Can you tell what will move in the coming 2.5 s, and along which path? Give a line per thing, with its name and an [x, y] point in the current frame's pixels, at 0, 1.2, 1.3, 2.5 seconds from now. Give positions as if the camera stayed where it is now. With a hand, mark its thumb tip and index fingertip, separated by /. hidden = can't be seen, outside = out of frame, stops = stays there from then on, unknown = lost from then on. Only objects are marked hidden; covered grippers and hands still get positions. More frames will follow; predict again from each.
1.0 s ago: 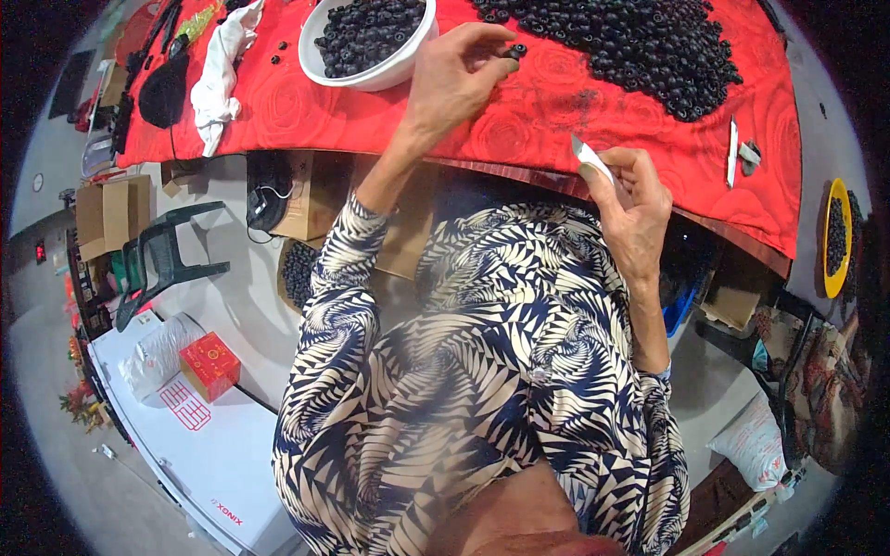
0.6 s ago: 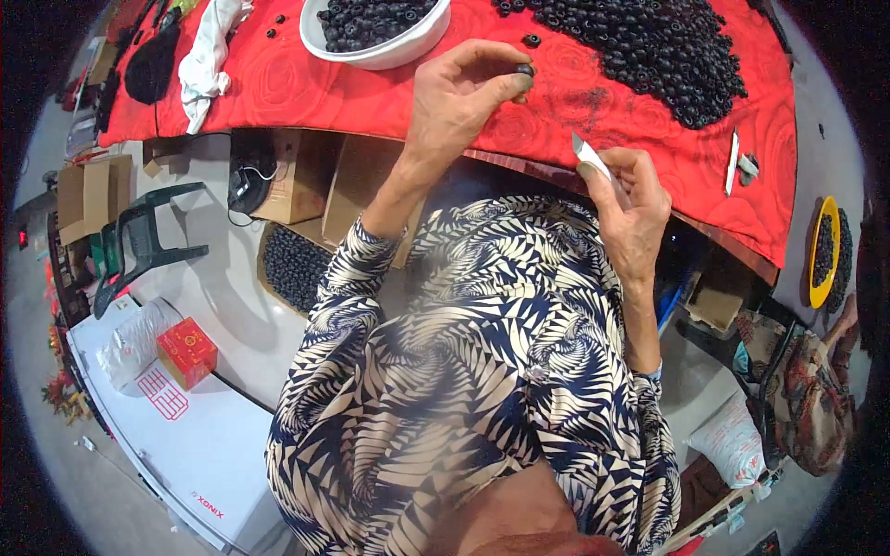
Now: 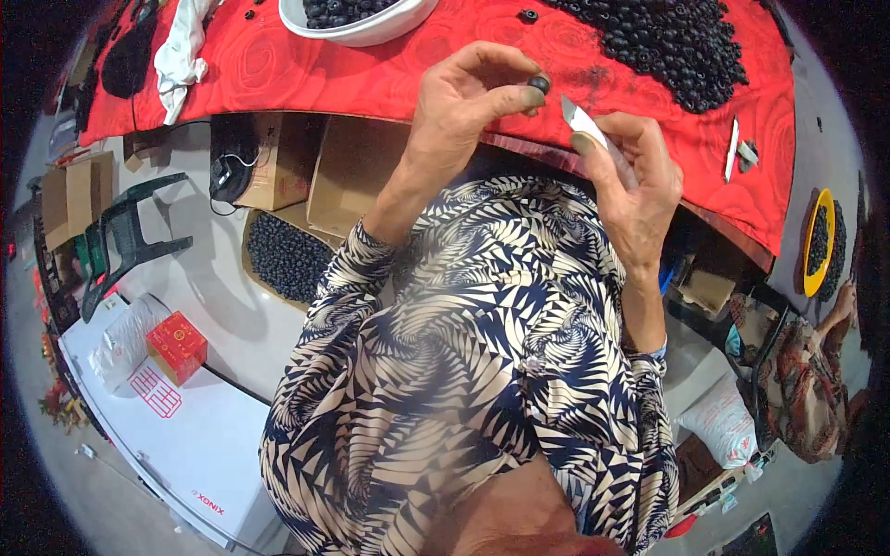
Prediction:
small black berry: [538, 85] [545, 103] [545, 102] [539, 121]
small knife with white-wrapped handle: [591, 133] [579, 136] [579, 136] [604, 107]
left hand: [526, 94]/[530, 69] [524, 105]/[539, 82] [523, 105]/[538, 83] [520, 117]/[527, 103]
right hand: [579, 141]/[603, 128] [566, 144]/[590, 133] [566, 144]/[590, 133] [599, 112]/[616, 111]

